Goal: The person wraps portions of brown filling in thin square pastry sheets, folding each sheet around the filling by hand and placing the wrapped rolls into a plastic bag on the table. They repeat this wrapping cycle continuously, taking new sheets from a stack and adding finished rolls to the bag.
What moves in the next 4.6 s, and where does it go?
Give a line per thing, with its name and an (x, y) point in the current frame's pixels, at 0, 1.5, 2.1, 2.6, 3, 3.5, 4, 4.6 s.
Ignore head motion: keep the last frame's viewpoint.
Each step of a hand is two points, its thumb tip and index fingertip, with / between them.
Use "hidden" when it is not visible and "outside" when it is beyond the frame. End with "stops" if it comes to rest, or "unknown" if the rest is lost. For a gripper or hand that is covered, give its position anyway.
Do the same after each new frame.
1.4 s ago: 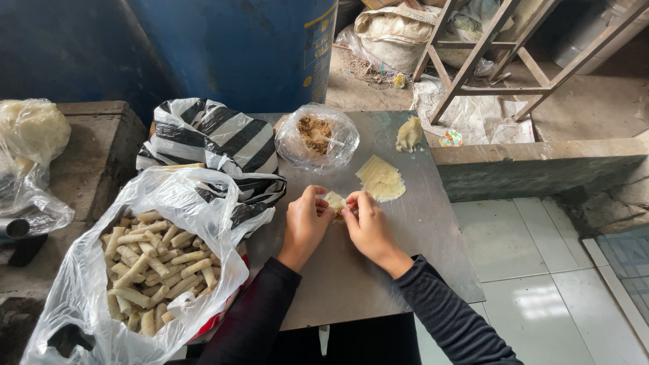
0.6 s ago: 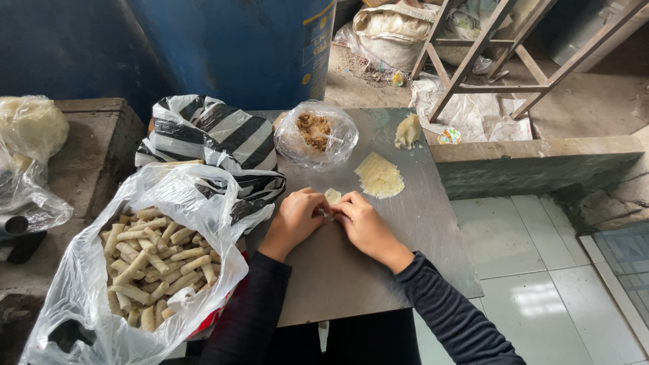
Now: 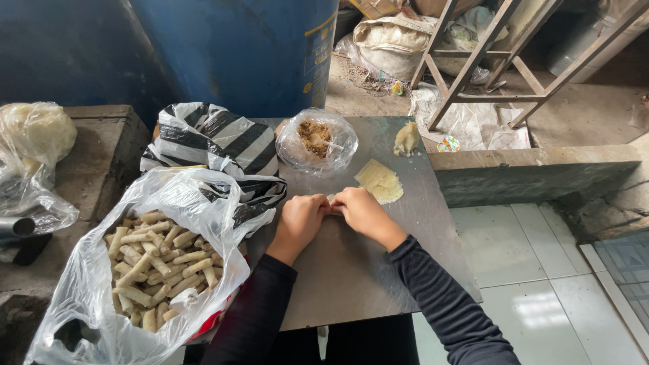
thin square pastry sheet: (331, 205) (332, 206) (333, 196) (333, 192) (269, 206) hidden hidden hidden
thin square pastry sheet: (380, 182) (380, 182) (380, 182) (380, 182) (376, 180) (396, 182) (413, 162) (333, 203)
left hand: (330, 206)/(326, 205) (329, 209)/(325, 207) (325, 181)/(319, 175) (338, 185)/(334, 186) (260, 224)/(248, 218) (298, 257)/(302, 229) (375, 202)/(384, 188) (323, 210)/(312, 194)
right hand: (335, 207)/(333, 204) (337, 209)/(340, 205) (336, 183)/(342, 182) (375, 195)/(380, 186) (375, 199)/(379, 196) (391, 173)/(391, 172) (405, 154)/(404, 150) (347, 167)/(357, 158)

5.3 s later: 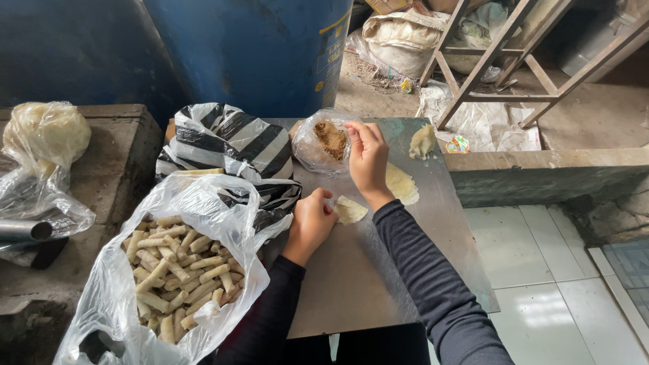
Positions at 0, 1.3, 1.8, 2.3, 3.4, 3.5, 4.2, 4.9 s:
small clear plastic spoon: (340, 132) (359, 202) (359, 215) (369, 216) hidden hidden hidden (350, 146)
left hand: (336, 212)/(329, 194) (329, 211)/(325, 194) (330, 211)/(325, 193) (329, 206)/(324, 195) (341, 215)/(335, 211) (340, 217)/(338, 214) (339, 229)/(339, 220) (340, 213)/(336, 208)
right hand: (351, 127)/(347, 123) (391, 195)/(382, 195) (384, 220)/(376, 216) (400, 227)/(391, 222) (362, 217)/(367, 211) (362, 215)/(365, 211) (350, 228)/(344, 217) (346, 212)/(350, 204)

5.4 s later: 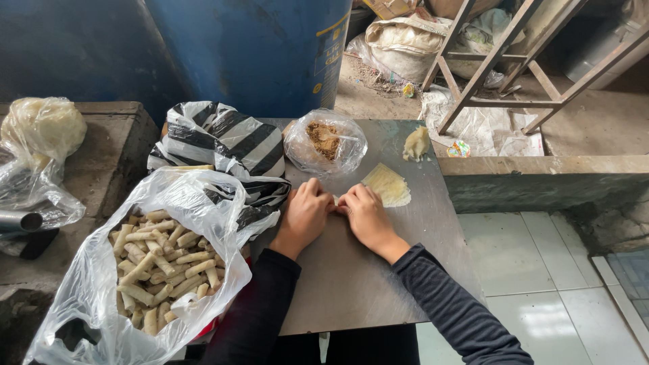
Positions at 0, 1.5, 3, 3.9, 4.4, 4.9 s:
thin square pastry sheet: (387, 186) (387, 186) (379, 184) (333, 202) (343, 210) (338, 212)
small clear plastic spoon: (342, 136) (342, 136) (342, 136) (342, 136) (341, 144) (322, 134)
left hand: (331, 206)/(329, 205) (329, 197)/(323, 195) (229, 233)/(210, 217) (324, 193)/(328, 193) (327, 209)/(322, 194) (320, 202)/(319, 192)
right hand: (340, 208)/(342, 205) (338, 196)/(341, 194) (383, 188)/(385, 187) (345, 198)/(345, 194) (346, 157)/(359, 141) (328, 117)/(326, 115)

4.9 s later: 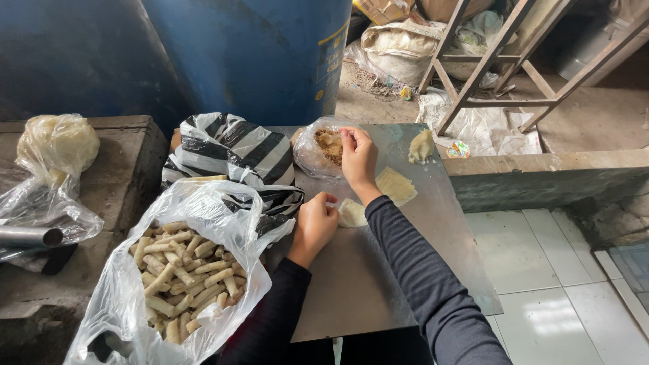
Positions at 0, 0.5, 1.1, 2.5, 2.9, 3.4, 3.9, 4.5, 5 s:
small clear plastic spoon: (336, 139) (348, 141) (373, 204) (368, 162) (333, 155) stops
left hand: (334, 205)/(333, 196) (336, 212)/(332, 198) (331, 211)/(332, 201) (335, 214)/(334, 200) (344, 219)/(342, 204) (350, 220)/(344, 217) (351, 231)/(347, 221) (347, 217)/(345, 212) (348, 226)/(342, 221)
right hand: (341, 122)/(338, 120) (367, 125)/(358, 127) (403, 198)/(394, 197) (388, 173)/(383, 164) (362, 178)/(362, 164) (369, 217)/(373, 214) (358, 227)/(354, 216) (353, 213)/(351, 209) (357, 220)/(357, 214)

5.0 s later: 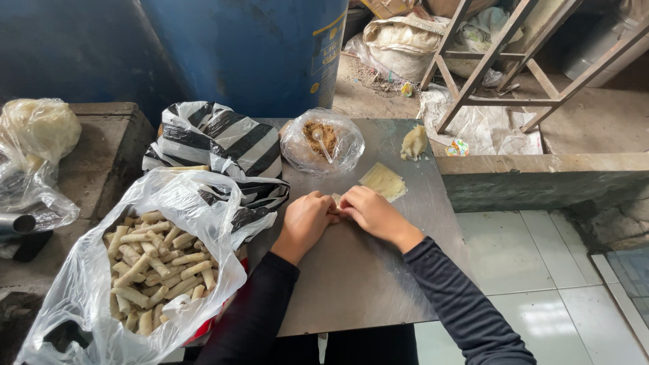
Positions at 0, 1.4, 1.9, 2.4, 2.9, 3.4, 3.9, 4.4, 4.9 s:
thin square pastry sheet: (337, 204) (336, 202) (338, 203) (336, 196) (191, 217) hidden hidden hidden hidden
thin square pastry sheet: (383, 181) (383, 181) (383, 181) (383, 181) (384, 177) (406, 160) (343, 208) (326, 211) (321, 212)
left hand: (336, 217)/(329, 212) (333, 204)/(327, 200) (328, 196)/(320, 190) (342, 198)/(332, 193) (186, 213)/(166, 213) (331, 212)/(349, 191) (332, 208)/(321, 198) (333, 217)/(324, 199) (327, 213)/(322, 200)
right hand: (345, 210)/(345, 205) (341, 206)/(345, 200) (341, 197)/(348, 193) (372, 188)/(380, 181) (375, 191)/(378, 187) (392, 157)/(392, 157) (347, 175)/(350, 161) (315, 145)/(311, 137) (338, 117)/(332, 124)

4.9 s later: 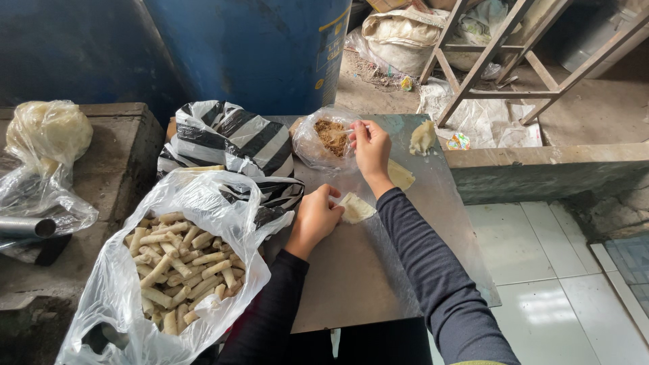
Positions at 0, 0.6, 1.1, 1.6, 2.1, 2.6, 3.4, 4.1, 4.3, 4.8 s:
thin square pastry sheet: (355, 209) (358, 215) (361, 219) (362, 221) (360, 220) (365, 220) (365, 219) (361, 216) (356, 222) (358, 220)
small clear plastic spoon: (344, 133) (367, 187) (365, 217) (373, 218) (334, 144) (333, 155) stops
left hand: (342, 209)/(337, 196) (336, 213)/(334, 198) (337, 216)/(333, 200) (337, 212)/(334, 200) (334, 212)/(337, 200) (348, 221)/(342, 214) (348, 223)/(343, 218) (345, 217)/(344, 216) (340, 230)/(342, 218) (348, 224)/(340, 214)
right hand: (354, 113)/(348, 120) (399, 176)/(390, 179) (386, 220)/(378, 218) (403, 228)/(395, 224) (345, 148)/(345, 133) (372, 217)/(378, 212) (363, 217)/(368, 211) (353, 229)/(353, 219) (356, 222)/(353, 217) (357, 222)/(352, 216)

